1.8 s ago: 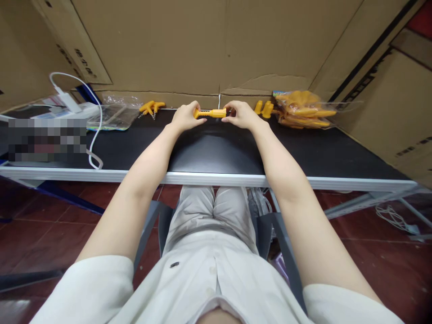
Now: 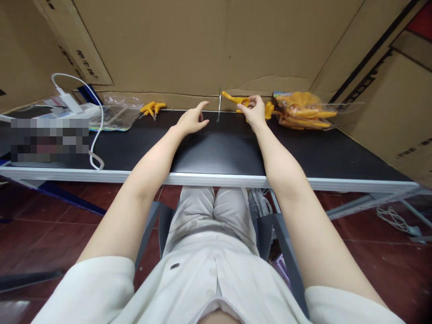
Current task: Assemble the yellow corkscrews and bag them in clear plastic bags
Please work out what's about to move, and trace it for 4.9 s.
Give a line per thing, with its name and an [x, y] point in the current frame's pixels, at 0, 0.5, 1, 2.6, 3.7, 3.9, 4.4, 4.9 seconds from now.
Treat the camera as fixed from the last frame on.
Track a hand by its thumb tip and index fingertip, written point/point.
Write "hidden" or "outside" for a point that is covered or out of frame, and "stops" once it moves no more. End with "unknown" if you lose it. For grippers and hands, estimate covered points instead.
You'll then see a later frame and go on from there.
yellow corkscrew with sleeve: [238, 100] [239, 115] hidden [238, 117] [238, 117] [238, 117] hidden hidden
yellow T-handle screw: [153, 108] [153, 108] [153, 108] hidden [182, 120] [190, 122] [198, 125] [202, 120]
yellow corkscrew sleeve: [269, 112] [269, 112] [269, 112] [268, 113] [262, 103] [253, 104] [227, 115] [220, 120]
yellow T-handle screw: [159, 106] [159, 106] [159, 106] hidden [177, 110] [173, 112] stops
right hand: [232, 104]/[241, 101] [237, 123]/[239, 116] unknown

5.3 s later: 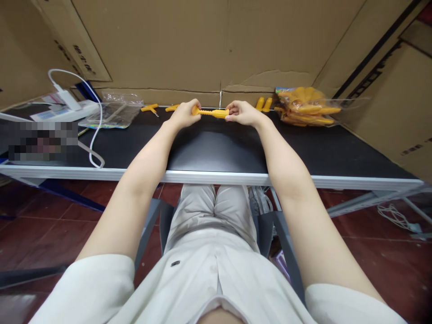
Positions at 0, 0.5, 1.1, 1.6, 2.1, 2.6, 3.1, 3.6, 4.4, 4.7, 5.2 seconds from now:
right hand: [221, 121]/[223, 112] [222, 102]/[226, 112] [223, 97]/[223, 117] [218, 108]/[225, 114] [222, 95]/[223, 118] [221, 92]/[222, 117] [219, 100]/[224, 117] [221, 116]/[225, 112] [219, 102]/[224, 115] [219, 108]/[226, 114] [222, 95]/[226, 118]

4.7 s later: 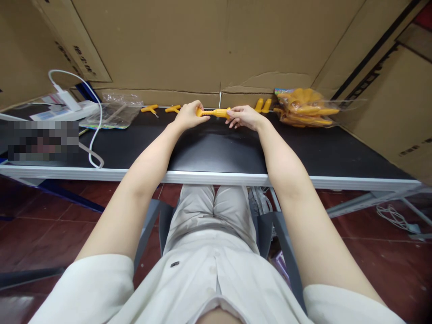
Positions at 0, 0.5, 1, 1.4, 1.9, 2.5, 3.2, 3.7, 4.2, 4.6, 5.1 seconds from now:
yellow T-handle screw: [205, 112] [205, 113] [205, 113] [205, 114] [205, 114] [206, 111] [218, 109] [226, 108] stops
yellow corkscrew sleeve: [221, 113] [223, 112] [222, 113] [222, 113] [222, 112] [223, 111] [228, 112] stops
yellow T-handle screw: [173, 109] [173, 109] [173, 109] [173, 109] [173, 109] [173, 109] [173, 109] [180, 112] [183, 113] stops
left hand: [205, 120]/[203, 113] [206, 120]/[204, 112] [206, 120]/[203, 112] [207, 120]/[204, 113] [206, 121]/[205, 111] [206, 119]/[205, 108] [186, 123]/[188, 113] [195, 123]/[198, 117] [199, 122]/[202, 119] stops
right hand: [219, 109]/[225, 115] [221, 96]/[225, 119] [220, 109]/[226, 114] [222, 106]/[227, 113] [221, 105]/[229, 111] [224, 102]/[230, 110] unknown

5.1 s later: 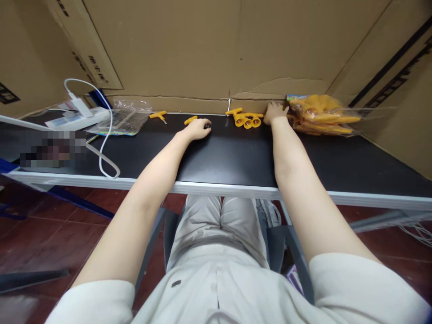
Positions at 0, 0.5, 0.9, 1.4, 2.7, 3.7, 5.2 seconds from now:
yellow T-handle screw: [192, 120] [211, 126] [205, 125] [203, 125] [217, 126] [214, 123] [215, 121]
yellow corkscrew sleeve: [270, 117] [269, 121] [268, 125] hidden [236, 127] [233, 124] [235, 122]
left hand: [208, 129]/[211, 124] [207, 130]/[218, 124] [197, 133]/[206, 121] [196, 132]/[199, 122] [212, 131]/[215, 123] [208, 128]/[211, 123] [210, 127]/[213, 120]

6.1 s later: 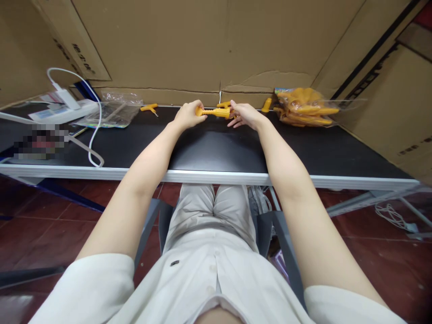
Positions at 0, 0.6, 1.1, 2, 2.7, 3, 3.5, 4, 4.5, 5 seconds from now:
yellow T-handle screw: [205, 112] [205, 112] [205, 112] [205, 112] [206, 113] [206, 113] [222, 98] [227, 99] [233, 96] [233, 92]
yellow corkscrew sleeve: [222, 112] [222, 112] [224, 112] [223, 113] [223, 112] [224, 112] [243, 97] [248, 95] [251, 94] [243, 96]
yellow T-handle screw: [150, 107] [150, 107] [150, 107] [150, 107] [150, 107] [150, 107] [150, 107] [150, 107] [184, 109] [192, 111]
left hand: [203, 119]/[204, 111] [204, 119]/[205, 111] [205, 119]/[204, 113] [205, 119]/[204, 113] [206, 119]/[206, 113] [207, 120]/[206, 114] [188, 114]/[182, 97] [173, 122]/[165, 116] [193, 121]/[194, 118] [189, 115]/[190, 110]
right hand: [223, 96]/[224, 112] [221, 107]/[226, 114] [223, 97]/[226, 116] [222, 111]/[226, 112] [221, 103]/[227, 111] [223, 104]/[227, 110] [241, 84]/[242, 94] [249, 84]/[249, 91] [243, 80]/[247, 91] [230, 95]/[235, 90]

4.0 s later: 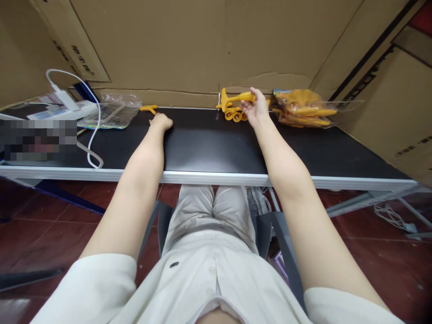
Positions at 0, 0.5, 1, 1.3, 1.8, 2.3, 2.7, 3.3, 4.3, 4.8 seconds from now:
yellow T-handle screw: [226, 100] [232, 98] [232, 93] [219, 92] [217, 105] stops
yellow corkscrew sleeve: [247, 96] [249, 96] [242, 98] [224, 104] [223, 113] [222, 113] [222, 113] [222, 113] hidden hidden
yellow T-handle screw: [149, 108] [183, 110] [191, 112] [190, 113] [189, 112] [189, 112] [189, 111] [195, 117] [199, 122] [199, 122]
yellow corkscrew sleeve: [268, 103] [268, 103] [268, 103] [268, 103] [268, 103] [262, 106] [259, 105] [260, 112] [227, 115] [227, 118]
left hand: [172, 123]/[164, 117] [192, 122]/[193, 119] [188, 116]/[189, 111] [188, 123]/[183, 113] [189, 122]/[185, 115] [189, 123]/[187, 116] [190, 122]/[185, 113] [195, 125]/[198, 115] [199, 126]/[196, 124] [200, 126]/[196, 125]
right hand: [247, 85]/[248, 93] [242, 82]/[246, 93] [229, 97]/[234, 91] [222, 109]/[216, 100] [226, 106]/[226, 101] [260, 113]/[262, 104] [254, 114]/[255, 110] [254, 121]/[253, 117] [232, 121]/[227, 112] [232, 123]/[226, 116]

